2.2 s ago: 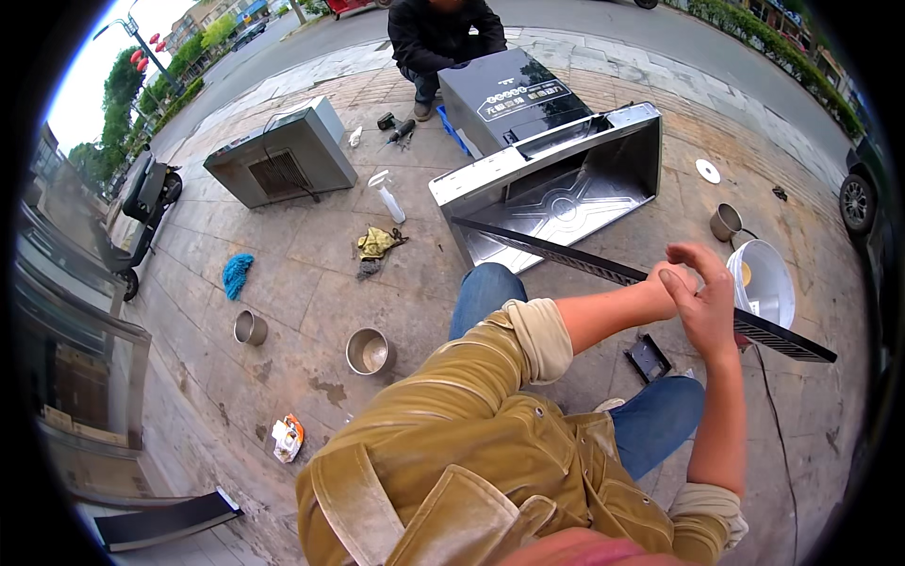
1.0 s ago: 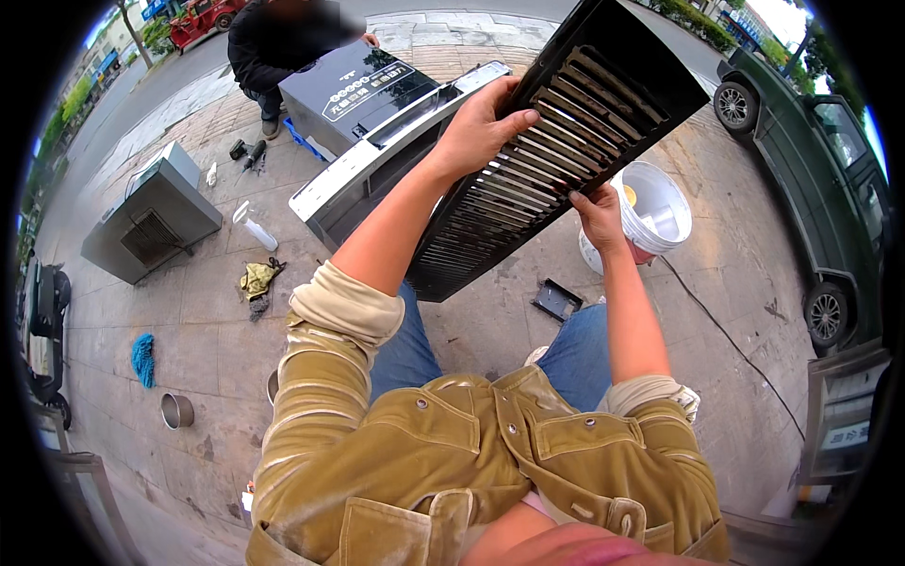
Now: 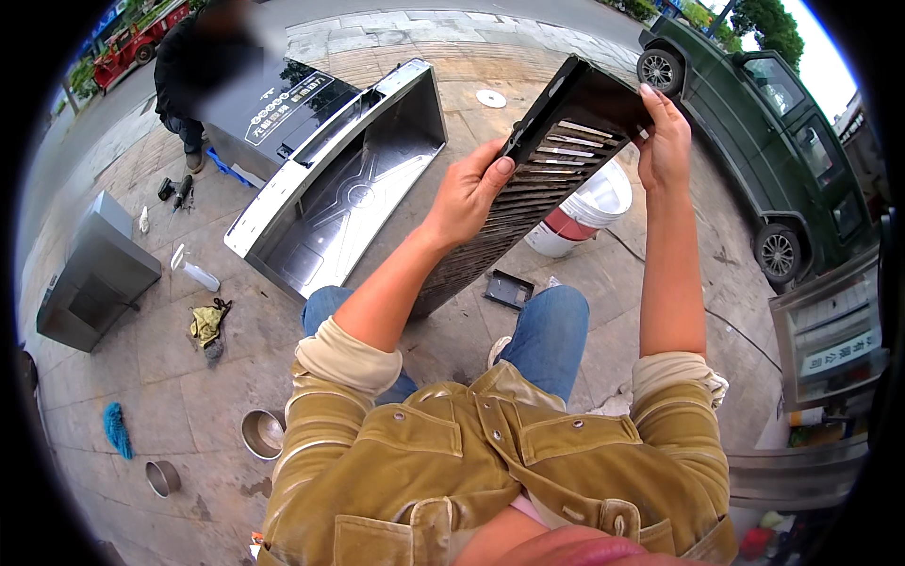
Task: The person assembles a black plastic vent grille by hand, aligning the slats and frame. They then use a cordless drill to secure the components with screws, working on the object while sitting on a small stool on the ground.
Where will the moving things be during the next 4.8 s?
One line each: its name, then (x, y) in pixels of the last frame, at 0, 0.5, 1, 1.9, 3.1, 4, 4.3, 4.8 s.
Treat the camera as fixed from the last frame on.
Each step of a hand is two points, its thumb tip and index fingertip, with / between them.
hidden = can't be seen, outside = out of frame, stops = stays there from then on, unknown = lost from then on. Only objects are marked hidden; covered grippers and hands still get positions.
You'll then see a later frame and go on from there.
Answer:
black slatted grille panel: (537, 184) (497, 184) (476, 188) (487, 191) (480, 201) (471, 219) (479, 216) (555, 259)
black slatted grille frame: hidden hidden hidden hidden hidden (407, 205) (408, 210) (474, 218)
left hand: (511, 160)/(521, 146) (459, 149)/(482, 143) (407, 144)/(437, 143) (421, 140)/(445, 153) (456, 27)/(490, 27) (463, 14)/(491, 22) (461, 11)/(483, 18) (538, 71)/(538, 46)
right hand: (644, 89)/(640, 85) (611, 101)/(624, 88) (585, 111)/(605, 84) (559, 103)/(581, 65) (538, 104)/(558, 68) (545, 120)/(555, 76) (531, 123)/(538, 79) (703, 214)/(656, 157)

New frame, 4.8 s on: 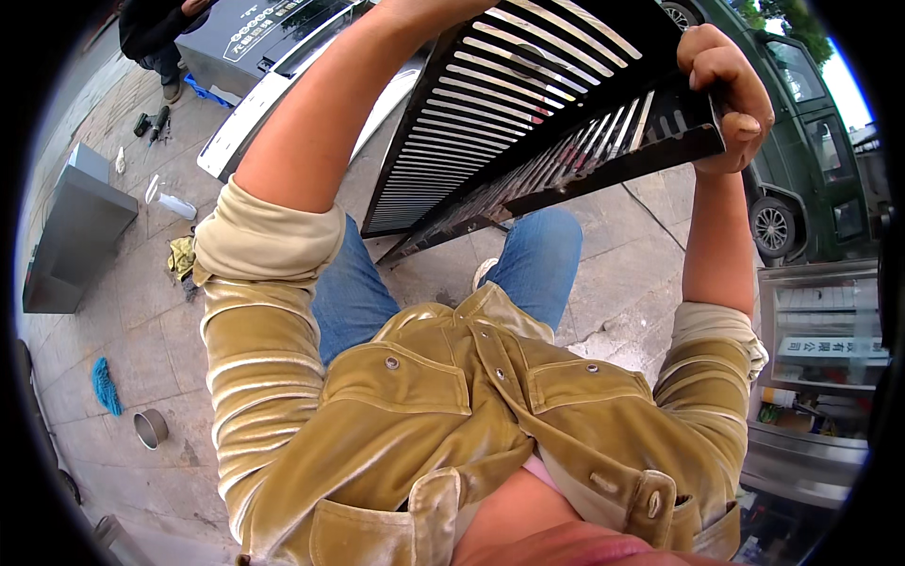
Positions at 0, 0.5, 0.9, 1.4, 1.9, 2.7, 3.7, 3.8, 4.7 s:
black slatted grille panel: (573, 163) (563, 174) (583, 166) (559, 161) (559, 164) (566, 148) (569, 139) (560, 151) (514, 114)
black slatted grille frame: (474, 113) (483, 115) (481, 90) (465, 127) (458, 139) hidden (442, 176) (428, 190) (465, 135)
left hand: outside outside outside outside outside outside outside (619, 2)/outside (619, 9)/outside
right hand: (756, 142)/(696, 75) (771, 134)/(719, 115) (766, 132)/(724, 116) (758, 103)/(705, 83) (766, 100)/(709, 83) (756, 74)/(702, 65) (730, 42)/(683, 42) (733, 39)/(687, 40) outside

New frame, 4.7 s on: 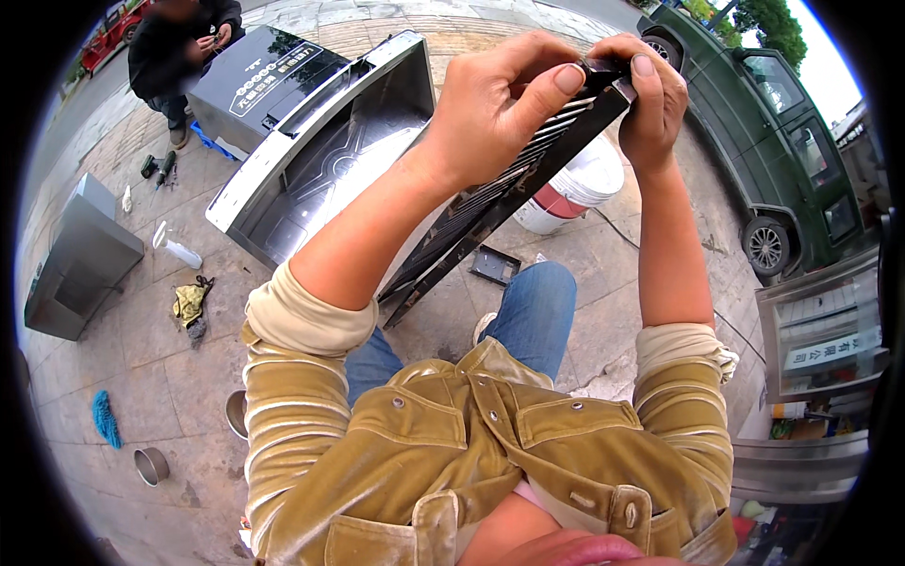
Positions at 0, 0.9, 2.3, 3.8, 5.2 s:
black slatted grille panel: (502, 191) (544, 152) (467, 208) (489, 199) (483, 158)
black slatted grille frame: (460, 212) hidden (441, 216) hidden hidden
left hand: (589, 87)/(579, 60) (569, 117)/(560, 75) (532, 167)/(540, 120) (543, 157)/(540, 118) (424, 92)/(430, 76)
right hand: (643, 57)/(598, 53) (613, 31)/(590, 36) (574, 69)/(587, 61) (559, 75)/(582, 58) outside

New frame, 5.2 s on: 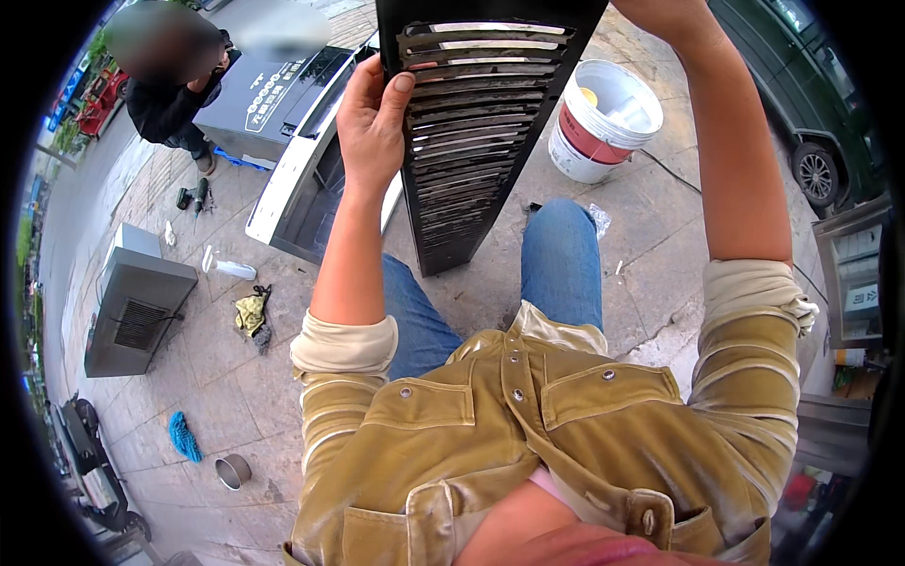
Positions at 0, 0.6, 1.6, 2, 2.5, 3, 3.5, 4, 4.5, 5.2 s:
black slatted grille panel: (474, 127) (387, 140) (423, 163) (360, 119) (342, 266) (420, 264) (458, 275) (484, 261) (484, 257) (531, 234)
left hand: (396, 75)/(400, 56) (275, 90)/(298, 70) (304, 68)/(317, 65) (158, 24)/(186, 17) (177, 360)/(186, 319) (298, 323)/(313, 313) (484, 247)/(461, 234) (489, 253)/(477, 239) (479, 250)/(473, 225) (468, 241)/(461, 221)
right hand: outside (429, 141)/(428, 126) (450, 50)/(437, 39) (468, 170)/(449, 168) (445, 212)/(451, 191) (488, 229)/(491, 201) (498, 247)/(495, 238) (500, 253)/(498, 242) (498, 238)/(493, 223) (640, 200)/(638, 177)

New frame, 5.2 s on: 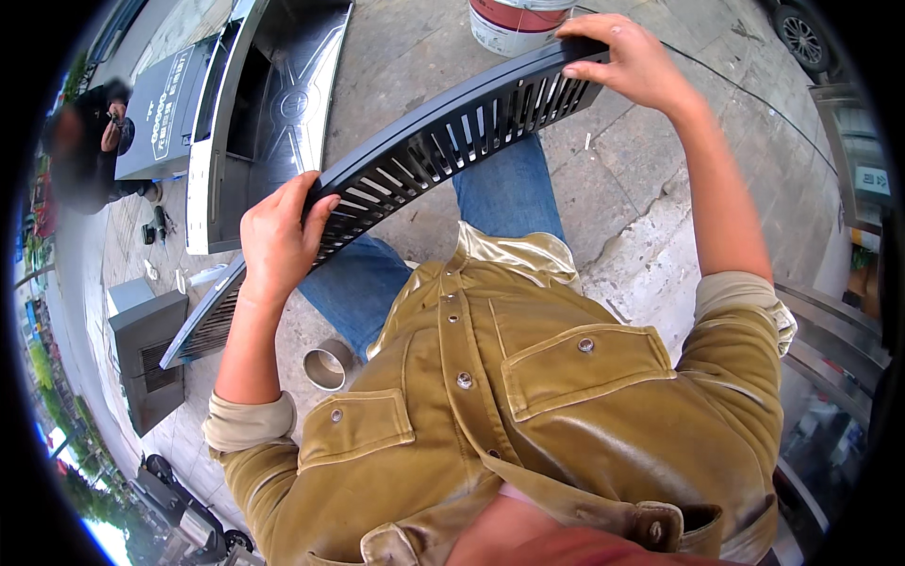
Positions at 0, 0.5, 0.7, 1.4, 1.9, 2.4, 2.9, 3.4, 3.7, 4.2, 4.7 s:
black slatted grille panel: (410, 158) (479, 120) (549, 104) (238, 27) outside (261, 98) (168, 153) (163, 134) (168, 115) (170, 148) (217, 124)
left hand: (334, 197)/(317, 178) (458, 157)/(431, 108) (541, 116)/(524, 71) unknown
right hand: (575, 67)/(565, 37) (615, 56)/(594, 38) (638, 61)/(599, 44) unknown

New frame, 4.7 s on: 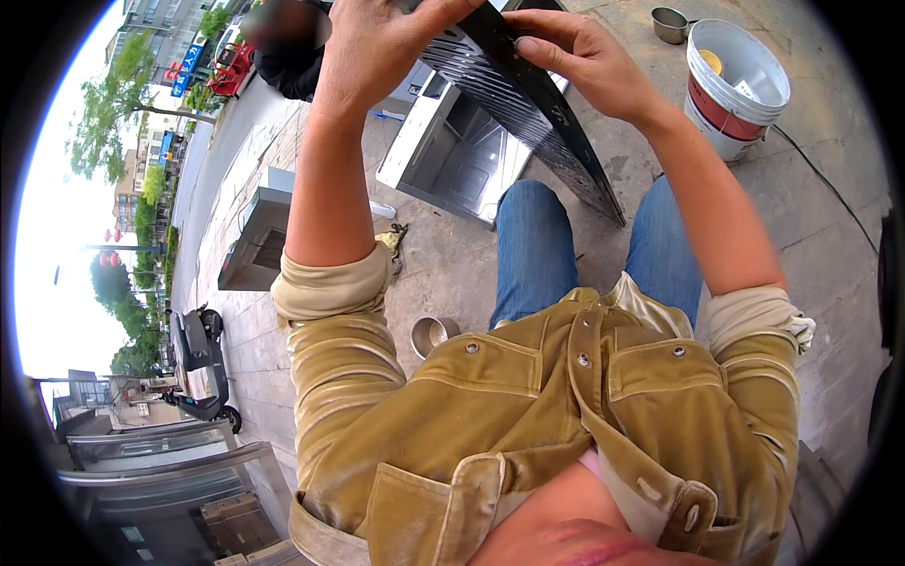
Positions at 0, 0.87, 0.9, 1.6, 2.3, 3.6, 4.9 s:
black slatted grille panel: (523, 99) (502, 52) (504, 49) (613, 55) (557, 83) (511, 36) (497, 37)
black slatted grille frame: hidden hidden hidden (581, 57) (536, 107) (485, 67) hidden
left hand: outside outside outside outside (570, 22)/outside outside (507, 20)/outside
right hand: (522, 56)/(499, 25) (540, 115)/(536, 88) (542, 113)/(538, 85) outside outside outside outside

